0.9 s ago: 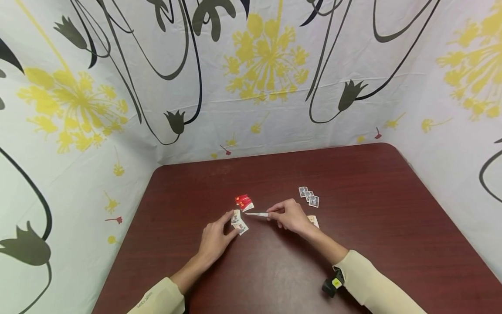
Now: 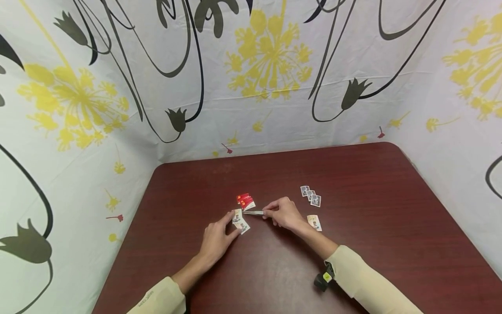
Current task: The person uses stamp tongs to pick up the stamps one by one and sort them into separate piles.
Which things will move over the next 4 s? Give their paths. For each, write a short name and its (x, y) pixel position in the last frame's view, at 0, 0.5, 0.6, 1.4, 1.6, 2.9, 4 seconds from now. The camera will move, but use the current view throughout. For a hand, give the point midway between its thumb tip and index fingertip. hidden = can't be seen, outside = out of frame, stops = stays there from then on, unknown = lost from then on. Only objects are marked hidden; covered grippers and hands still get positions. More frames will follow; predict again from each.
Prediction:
metal stamp tongs: (256, 213) (255, 213) (255, 213) (256, 213) (256, 213) (267, 210) (329, 226)
cream portrait stamp: (237, 215) (237, 216) (237, 215) (237, 216) (237, 216) (247, 212) (305, 226)
right hand: (267, 213) (265, 213) (265, 213) (266, 212) (266, 212) (278, 209) (342, 225)

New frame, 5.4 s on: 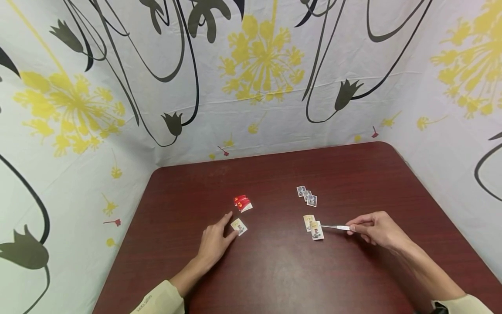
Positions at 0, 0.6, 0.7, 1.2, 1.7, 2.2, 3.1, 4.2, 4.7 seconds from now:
metal stamp tongs: (339, 228) (340, 228) (340, 228) (342, 228) (348, 222) (323, 217) (271, 225) (259, 228) (260, 225)
right hand: (352, 228) (354, 228) (354, 229) (355, 229) (361, 224) (337, 217) (284, 224) (271, 227) (271, 224)

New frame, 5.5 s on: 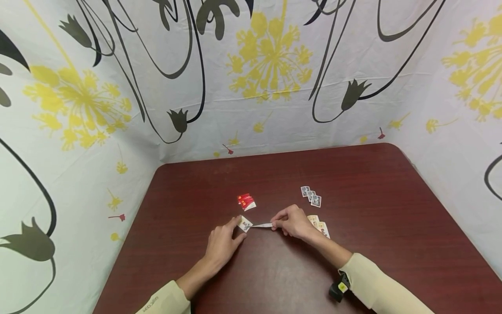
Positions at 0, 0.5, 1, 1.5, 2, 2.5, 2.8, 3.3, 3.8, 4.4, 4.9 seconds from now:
metal stamp tongs: (265, 225) (264, 227) (266, 227) (271, 225) (275, 223) (279, 226) (277, 228) (273, 231) (271, 232) (269, 231) (267, 232)
cream portrait stamp: (246, 224) (244, 223) (245, 221) (250, 219) (249, 220) (246, 233) (248, 239) stops
small pile of red stamps: (246, 201) (246, 201) (246, 201) (248, 202) (249, 204) (247, 215) (249, 220) stops
left hand: (248, 226) (247, 221) (249, 213) (252, 211) (253, 214) (250, 225) (252, 231) stops
right hand: (276, 224) (277, 225) (278, 225) (283, 224) (288, 221) (292, 224) (290, 226) (286, 229) (284, 231) stops

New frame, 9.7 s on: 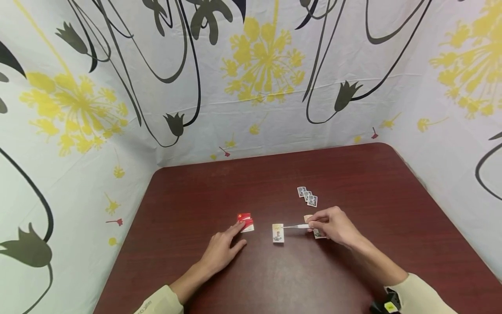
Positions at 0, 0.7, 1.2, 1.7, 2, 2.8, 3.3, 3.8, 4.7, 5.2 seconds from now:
metal stamp tongs: (299, 227) (338, 228) (350, 228) (349, 228) (348, 228) (352, 225) (348, 215) (315, 217) (273, 223) (270, 222)
cream portrait stamp: (278, 233) (316, 235) (327, 235) (327, 236) (327, 235) (326, 235) (326, 235) (326, 235) hidden hidden
right hand: (312, 225) (352, 226) (364, 226) (362, 226) (362, 226) (366, 225) (362, 217) (329, 219) (285, 222) (283, 221)

